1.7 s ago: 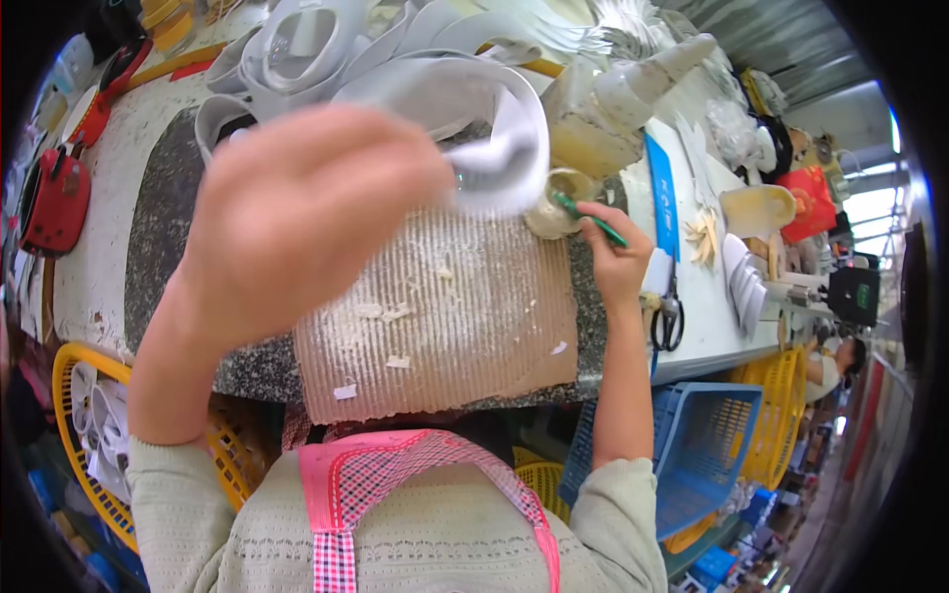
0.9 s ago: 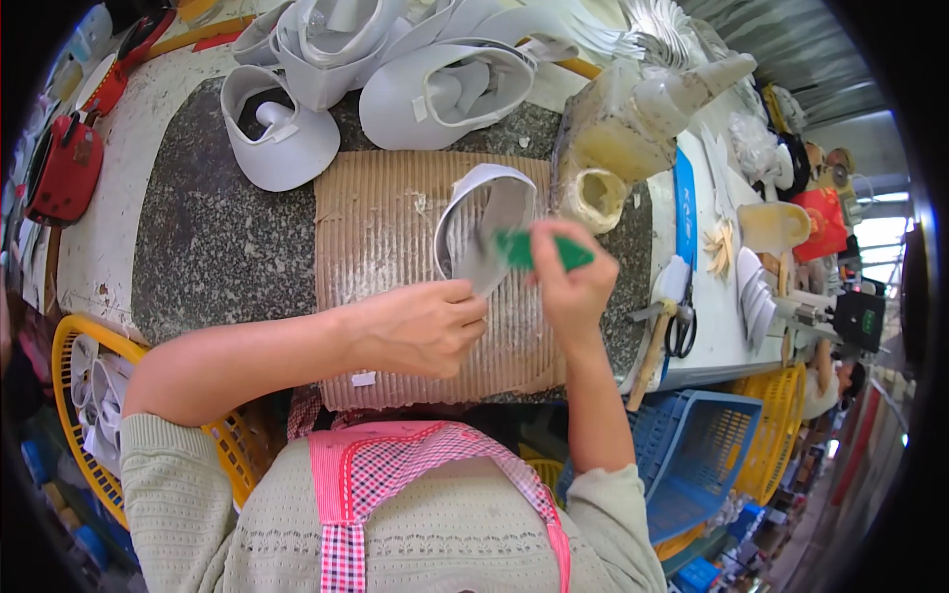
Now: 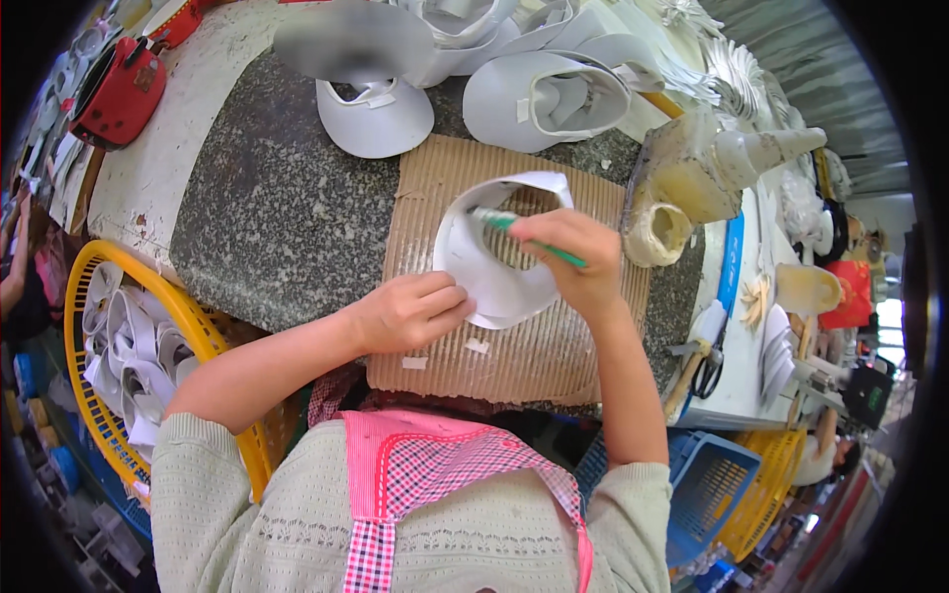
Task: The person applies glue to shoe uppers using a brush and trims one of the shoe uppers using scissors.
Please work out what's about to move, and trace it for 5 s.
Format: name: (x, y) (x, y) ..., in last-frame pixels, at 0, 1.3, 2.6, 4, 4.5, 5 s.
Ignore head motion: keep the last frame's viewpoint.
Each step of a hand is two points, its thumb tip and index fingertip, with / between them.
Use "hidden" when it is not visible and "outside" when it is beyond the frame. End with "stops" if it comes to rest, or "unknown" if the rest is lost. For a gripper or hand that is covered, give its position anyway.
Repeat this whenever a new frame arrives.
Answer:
green-handled glue brush: (526, 236) (550, 356) (689, 239) (696, 252) (631, 241) (560, 290)
white shoe upper: (501, 249) (505, 247) (227, 71) stops
white shoe upper: (374, 111) (374, 111) (487, 191) (497, 207) (510, 217) (479, 192)
left hand: (446, 320)/(468, 304) (445, 314)/(465, 303) (485, 275)/(480, 244) (494, 265)/(491, 241) (512, 176)/(521, 211) (439, 127)/(496, 174)
right hand: (532, 252)/(528, 239) (553, 357)/(555, 342) (700, 232)/(699, 227) (709, 249)/(711, 240) (648, 248)/(648, 232) (568, 297)/(568, 283)

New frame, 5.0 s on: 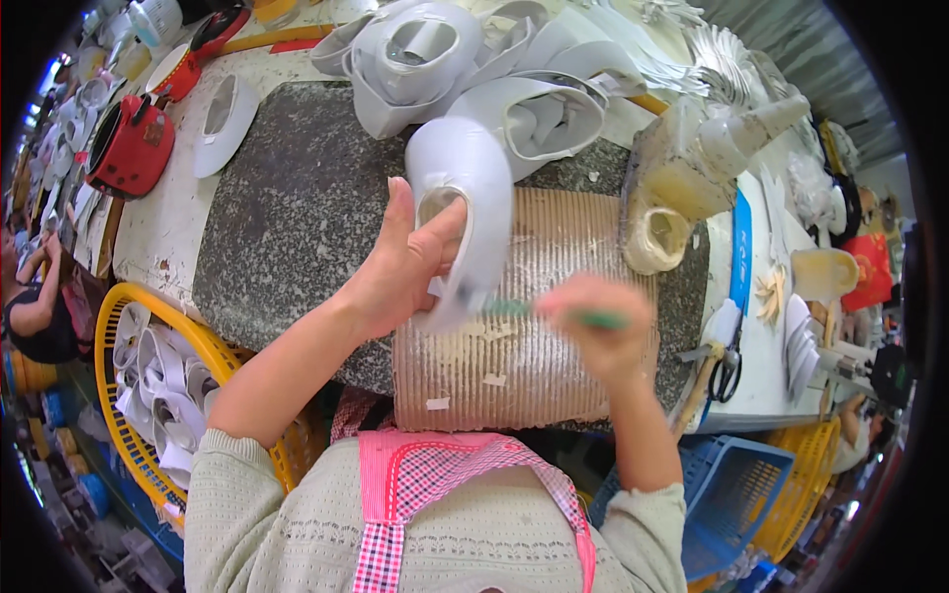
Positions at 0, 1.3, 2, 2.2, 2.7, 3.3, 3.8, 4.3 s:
green-handled glue brush: (537, 308) (601, 311) (652, 282) (556, 356) (508, 344) (549, 366) hidden hidden
white shoe upper: (461, 219) (495, 255) (514, 260) (529, 254) (512, 269) (517, 276) (580, 297) (563, 227)
left hand: (397, 169)/(477, 200) (532, 264)/(551, 251) (443, 173)/(552, 223) (485, 151)/(565, 212) (428, 284)/(430, 273) (434, 298)/(444, 288) (536, 319)/(572, 296) (528, 245)/(539, 225)
right hand: (546, 315)/(542, 301) (640, 341)/(630, 313) (650, 324)/(649, 303) (580, 363)/(579, 347) (524, 355)/(526, 340) (570, 354)/(570, 337) (745, 303)/(746, 301) (725, 258)/(725, 253)

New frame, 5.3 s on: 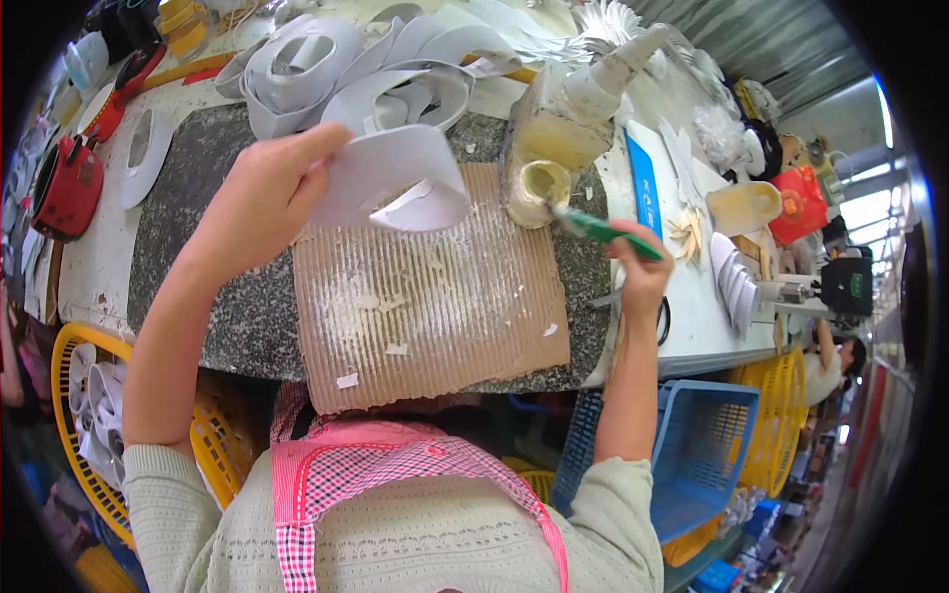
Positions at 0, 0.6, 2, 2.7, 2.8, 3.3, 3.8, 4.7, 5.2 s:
green-handled glue brush: (605, 231) (445, 257) (467, 267) (383, 261) (411, 292) (409, 277) (441, 308) (473, 294) (558, 257)
white shoe upper: (391, 179) (442, 184) (395, 239) (390, 250) (386, 251) (390, 249) (388, 249) (142, 206) (146, 201)
white shoe upper: (397, 99) (397, 99) (397, 99) (397, 99) (397, 99) (397, 99) (397, 99) (397, 99) (383, 118)
left hand: (320, 165)/(340, 152) (407, 165)/(418, 156) (378, 326)/(396, 302) (353, 328)/(363, 306) (353, 329)/(362, 306) (354, 326)/(363, 306) (351, 322)/(360, 304) (111, 243)/(106, 218) (326, 138)/(347, 130)
right hand: (620, 234)/(620, 219) (453, 254)/(450, 240) (482, 239)/(476, 233) (401, 263)/(385, 258) (418, 287)/(402, 281) (426, 289)/(411, 279) (451, 286)/(449, 279) (510, 275)/(502, 264) (578, 247)/(577, 237)

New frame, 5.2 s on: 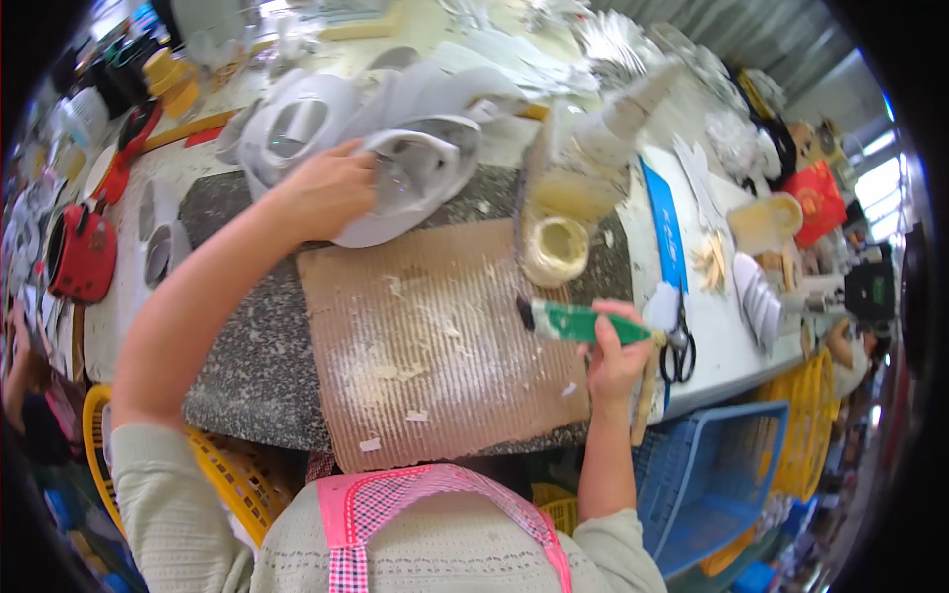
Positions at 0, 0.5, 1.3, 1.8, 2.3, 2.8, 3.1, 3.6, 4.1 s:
green-handled glue brush: (583, 323) (596, 259) (457, 362) (587, 249) (530, 306) (445, 316) (447, 334) (603, 261) (476, 352)
white shoe upper: (394, 185) (377, 304) (391, 323) (394, 300) (398, 291) (349, 279) (352, 282) (364, 281) (402, 298)
left hand: (338, 211)/(358, 200) (387, 352)/(386, 308) (370, 364)/(369, 355) (348, 361)/(360, 342) (397, 278)/(422, 285) (291, 250)/(386, 255) (279, 243)/(377, 246) (374, 346)/(388, 321) (335, 277)/(428, 259)
right hand: (603, 312)/(601, 301) (616, 257)/(616, 246) (473, 348)/(462, 336) (600, 250)/(599, 237) (551, 303)/(554, 282) (461, 329)/(453, 317) (457, 346)/(449, 337) (610, 267)/(611, 252) (502, 365)/(500, 346)

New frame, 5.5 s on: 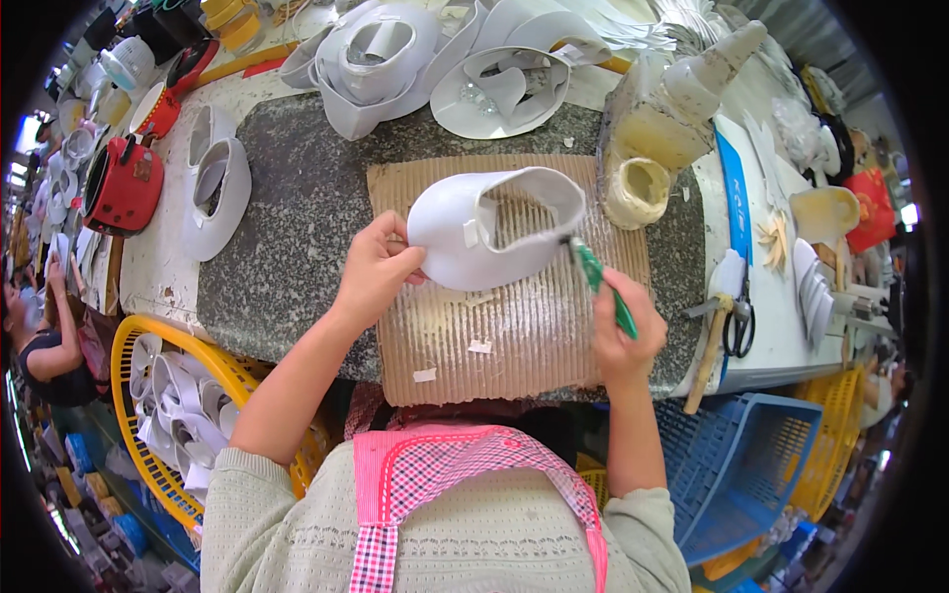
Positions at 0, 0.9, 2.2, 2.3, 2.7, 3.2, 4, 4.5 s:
green-handled glue brush: (601, 285) (669, 193) (639, 298) (606, 282) (561, 278) (680, 201) (565, 201) (487, 212)
white shoe upper: (494, 227) (575, 260) (455, 194) (480, 216) (529, 219) (474, 121) (492, 237) (455, 249)
left hand: (425, 247)/(418, 241) (528, 285)/(540, 276) (403, 181)/(419, 164) (441, 192)/(458, 179) (500, 205)/(511, 194) (483, 248)/(488, 242) (453, 349)/(455, 336) (426, 335)/(442, 310)
right hand: (584, 296)/(590, 277) (678, 187)/(676, 179) (672, 296)/(661, 284) (649, 288)/(643, 273) (558, 289)/(555, 273) (708, 200)/(708, 188) (556, 205)/(557, 201) (480, 226)/(473, 211)

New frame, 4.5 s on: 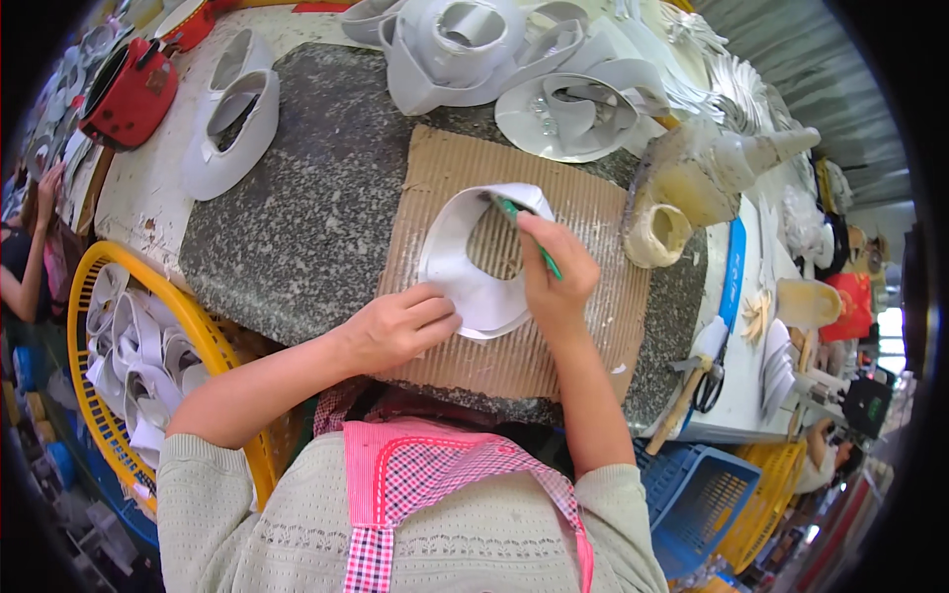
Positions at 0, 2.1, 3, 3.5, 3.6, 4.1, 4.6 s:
green-handled glue brush: (529, 233) (544, 357) (574, 319) (589, 300) (593, 297) stops
white shoe upper: (483, 259) (493, 155) (169, 157) stops
left hand: (430, 338)/(455, 317) (406, 152)/(416, 137) (210, 144)/(194, 124) (210, 138)/(195, 105) (188, 132)/(174, 110) (117, 114)/(110, 141) (116, 95)/(113, 147)
right hand: (517, 245)/(518, 229) (554, 352)/(565, 338) (551, 322)/(573, 293) (581, 310)/(597, 291) (588, 312)/(602, 295) (597, 314)/(609, 300) (609, 323)/(609, 308)

